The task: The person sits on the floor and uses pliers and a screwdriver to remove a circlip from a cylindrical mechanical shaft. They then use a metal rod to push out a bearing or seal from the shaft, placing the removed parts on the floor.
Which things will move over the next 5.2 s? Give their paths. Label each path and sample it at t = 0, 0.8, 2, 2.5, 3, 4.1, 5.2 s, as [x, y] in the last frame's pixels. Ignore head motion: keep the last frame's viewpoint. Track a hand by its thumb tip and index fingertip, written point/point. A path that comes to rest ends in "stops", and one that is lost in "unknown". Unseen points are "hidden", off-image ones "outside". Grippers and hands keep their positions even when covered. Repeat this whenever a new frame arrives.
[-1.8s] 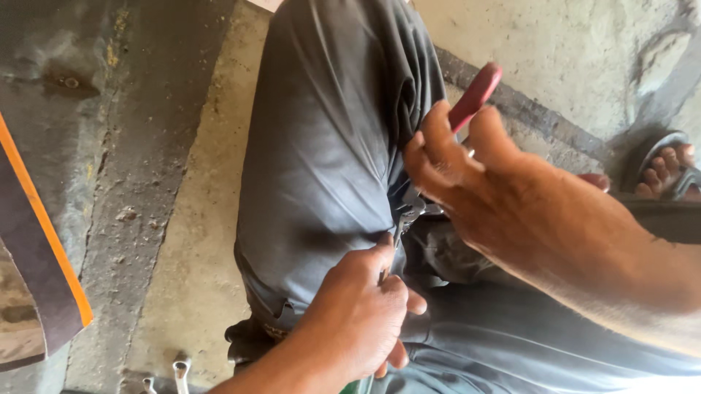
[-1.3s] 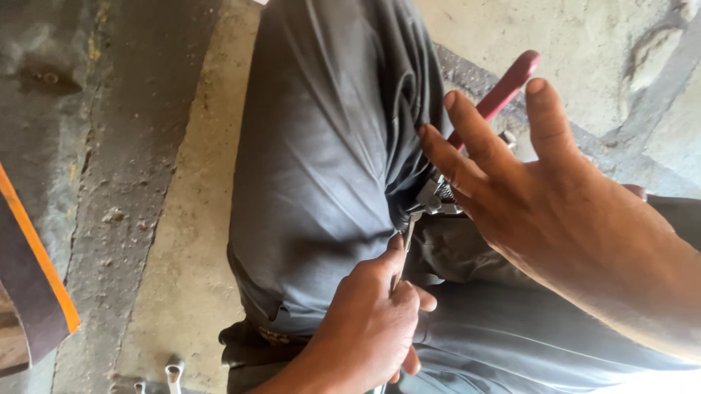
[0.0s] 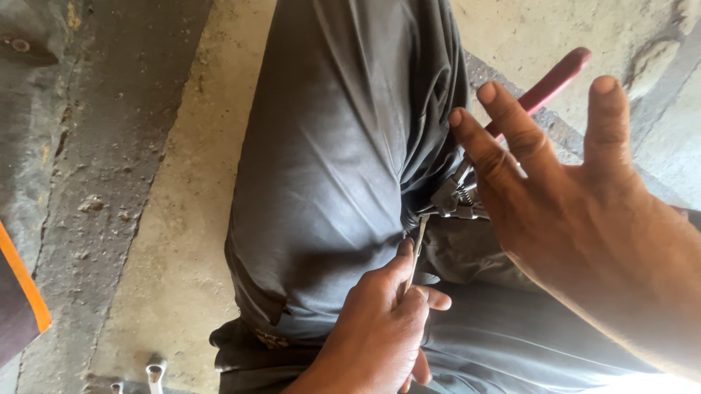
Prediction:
red-handled circlip pliers: [468, 175] [472, 181] [541, 307] [416, 298] [424, 297] [503, 235] [615, 230]
green-handled flat screwdriver: [409, 285] [409, 286] [434, 251] [437, 139] [483, 181] [508, 175] [507, 171]
dark metal shaft with gear: [466, 195] [466, 195] [466, 195] [440, 153] [498, 200] [517, 187] [511, 179]
left hand: [416, 295]/[407, 246] [416, 292]/[407, 249] [422, 272]/[432, 257] [461, 162]/[453, 157] [529, 216]/[527, 195] [549, 199]/[545, 181] [540, 183]/[532, 168]
right hand: [521, 225]/[503, 168] [551, 239]/[507, 174] [519, 300]/[514, 279] [429, 323]/[405, 312] [442, 325]/[392, 290] [565, 275]/[594, 267] outside/[689, 210]

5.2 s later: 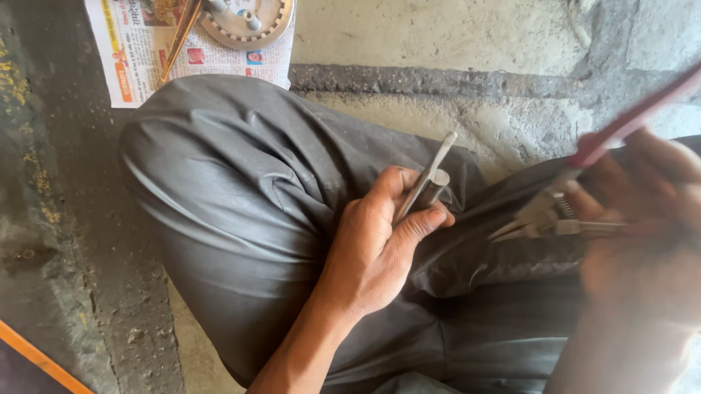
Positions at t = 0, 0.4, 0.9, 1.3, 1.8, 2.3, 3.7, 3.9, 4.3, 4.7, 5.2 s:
red-handled circlip pliers: [564, 202] [474, 215] [467, 213] [414, 231] [398, 233] [399, 232] [391, 238] [383, 239] [386, 231] [392, 232] [393, 237]
green-handled flat screwdriver: [407, 204] [397, 198] [377, 214] [319, 258] [312, 252] [311, 241] [324, 226] [311, 229] [319, 219] [328, 214] [344, 238]
dark metal shaft with gear: [427, 199] [423, 194] [399, 193] [377, 192] [373, 198] [375, 198] [365, 212] [361, 210] [367, 203] [377, 202] [375, 205]
left hand: [440, 206]/[435, 186] [464, 216]/[447, 191] [459, 207]/[432, 160] [393, 224]/[363, 195] [381, 222]/[349, 201] [382, 222]/[352, 203] [372, 216]/[340, 213] [362, 219]/[330, 207] [374, 213]/[336, 210] [376, 217]/[340, 214] [377, 223]/[347, 201]
right hand: [664, 178]/[631, 155] [519, 218]/[511, 178] [497, 217]/[486, 172] [450, 221]/[436, 180] [438, 216]/[423, 181] [438, 215]/[426, 175] [419, 211]/[399, 143] [421, 218]/[395, 165] [420, 207]/[396, 150] [428, 207]/[400, 158] [426, 199]/[420, 151]

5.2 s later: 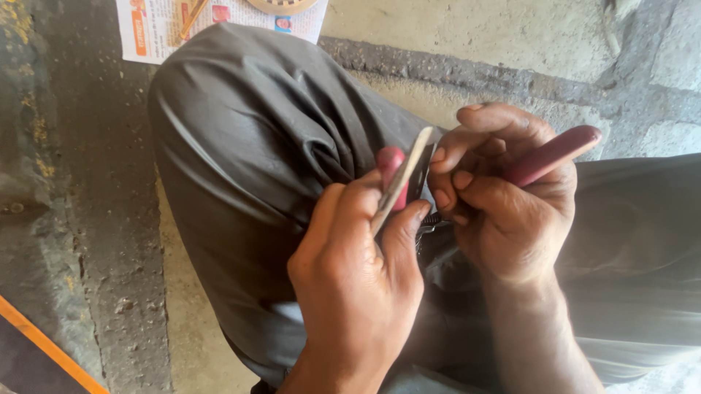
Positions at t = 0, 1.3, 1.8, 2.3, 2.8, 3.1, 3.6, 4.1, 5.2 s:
red-handled circlip pliers: [434, 217] [443, 208] [446, 213] [446, 208] [443, 205] [432, 204] [429, 220] [416, 221] [402, 225]
green-handled flat screwdriver: [383, 213] [392, 201] [390, 210] [395, 210] [402, 201] [380, 191] [362, 207] [361, 224] [397, 318]
dark metal shaft with gear: [419, 181] hidden [421, 169] [421, 169] [421, 169] [421, 169] [421, 169] [404, 192] [402, 196]
left hand: [419, 200]/[391, 173] [434, 193]/[414, 170] [431, 195]/[411, 178] [429, 197]/[407, 179] [428, 193]/[407, 170] [411, 194]/[391, 165] [400, 200]/[378, 182] [395, 203]/[372, 169] [407, 365]/[387, 303]
right hand: [467, 182]/[473, 126] [512, 161]/[531, 154] [507, 165]/[526, 156] [494, 156]/[509, 117] [560, 90]/[540, 134] [564, 134]/[523, 177] [511, 190]/[443, 146] [530, 207]/[442, 222] [487, 168]/[458, 178]

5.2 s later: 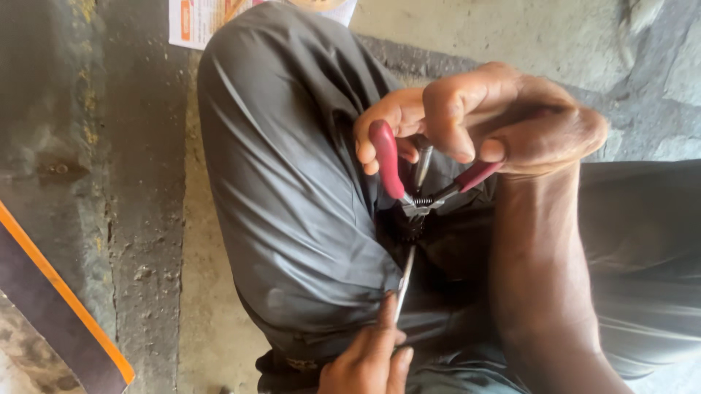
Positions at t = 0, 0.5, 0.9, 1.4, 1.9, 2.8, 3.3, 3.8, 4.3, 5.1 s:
red-handled circlip pliers: [422, 204] [433, 207] [449, 205] [452, 210] [441, 212] [429, 206] [436, 210] [421, 216] [427, 211] [434, 205]
green-handled flat screwdriver: [398, 306] [407, 285] [412, 292] [423, 292] [423, 292] [420, 290] [409, 276] [412, 287] [412, 295] [408, 288]
dark metal shaft with gear: [421, 181] [422, 185] [433, 187] [437, 193] [428, 191] [419, 179] [433, 180] [425, 184] [429, 181] [435, 172]
left hand: [404, 352]/[389, 291] [419, 319]/[408, 266] [428, 300]/[413, 257] [440, 300]/[423, 253] [441, 303]/[425, 256] [439, 310]/[419, 257] [421, 296]/[406, 252] [430, 290]/[414, 247] [427, 304]/[412, 259] [427, 300]/[411, 253]
right hand: [506, 156]/[479, 164] [492, 184]/[470, 184] [483, 192]/[471, 183] [502, 197]/[472, 189] [490, 193]/[457, 189] [503, 180]/[467, 179] [533, 198]/[501, 200] [521, 208]/[493, 208] [528, 187]/[498, 193] [551, 176]/[513, 165]

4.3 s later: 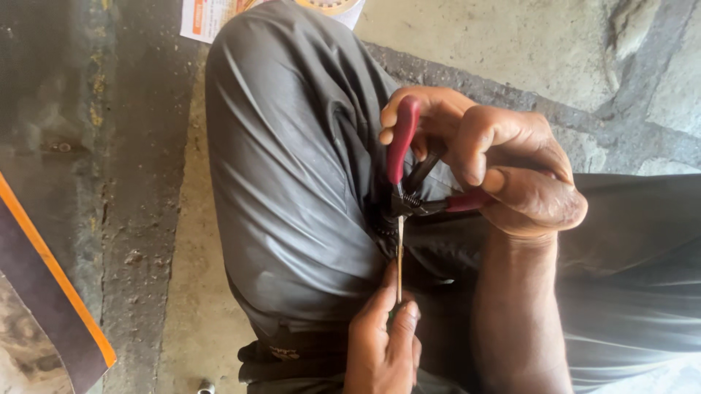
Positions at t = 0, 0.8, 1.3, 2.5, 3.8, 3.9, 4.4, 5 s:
red-handled circlip pliers: [411, 201] [418, 197] [409, 195] [431, 192] [438, 190] stops
green-handled flat screwdriver: [399, 293] [395, 287] [392, 287] [387, 269] [379, 281] [377, 282] [382, 279] [383, 265]
dark metal shaft with gear: [416, 178] [424, 172] [420, 175] [444, 177] [451, 177] stops
left hand: [412, 303]/[402, 260] [412, 299]/[401, 254] [404, 285]/[406, 240] [397, 299]/[386, 246] [389, 303]/[379, 254] [388, 301]/[378, 253] [400, 294]/[387, 254] [392, 291]/[383, 247]
right hand: [497, 183]/[473, 189] [518, 175]/[489, 166] [523, 177]/[491, 167] [545, 185]/[522, 173] [544, 186]/[509, 187] [544, 187]/[507, 188] [547, 192]/[506, 189] [547, 185]/[508, 180]

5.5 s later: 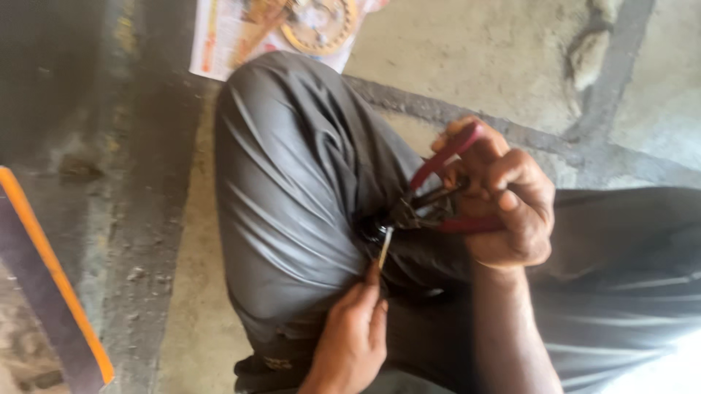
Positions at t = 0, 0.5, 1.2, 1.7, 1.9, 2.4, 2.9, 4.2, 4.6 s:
red-handled circlip pliers: [412, 209] [421, 206] [418, 208] [426, 205] [426, 204] [419, 205] [415, 200] [437, 196] [436, 194]
green-handled flat screwdriver: [377, 282] [387, 278] [385, 294] [384, 285] [385, 286] [373, 285] [377, 271] [373, 290] [377, 274]
dark metal shaft with gear: [423, 199] [433, 197] [433, 198] [439, 197] [439, 195] [433, 195] [428, 192] [452, 189] [450, 187]
left hand: [384, 297]/[378, 253] [394, 295]/[390, 252] [395, 317]/[386, 274] [393, 295]/[389, 259] [397, 287]/[392, 253] [384, 299]/[381, 259] [386, 289]/[381, 248] [385, 301]/[387, 266] [382, 298]/[376, 256]
right hand: [513, 200]/[489, 200] [518, 201]/[492, 203] [511, 205]/[485, 207] [512, 206]/[483, 210] [512, 207]/[482, 210] [509, 202]/[481, 205] [511, 192]/[483, 194] [516, 185]/[487, 192] [526, 184]/[495, 189]

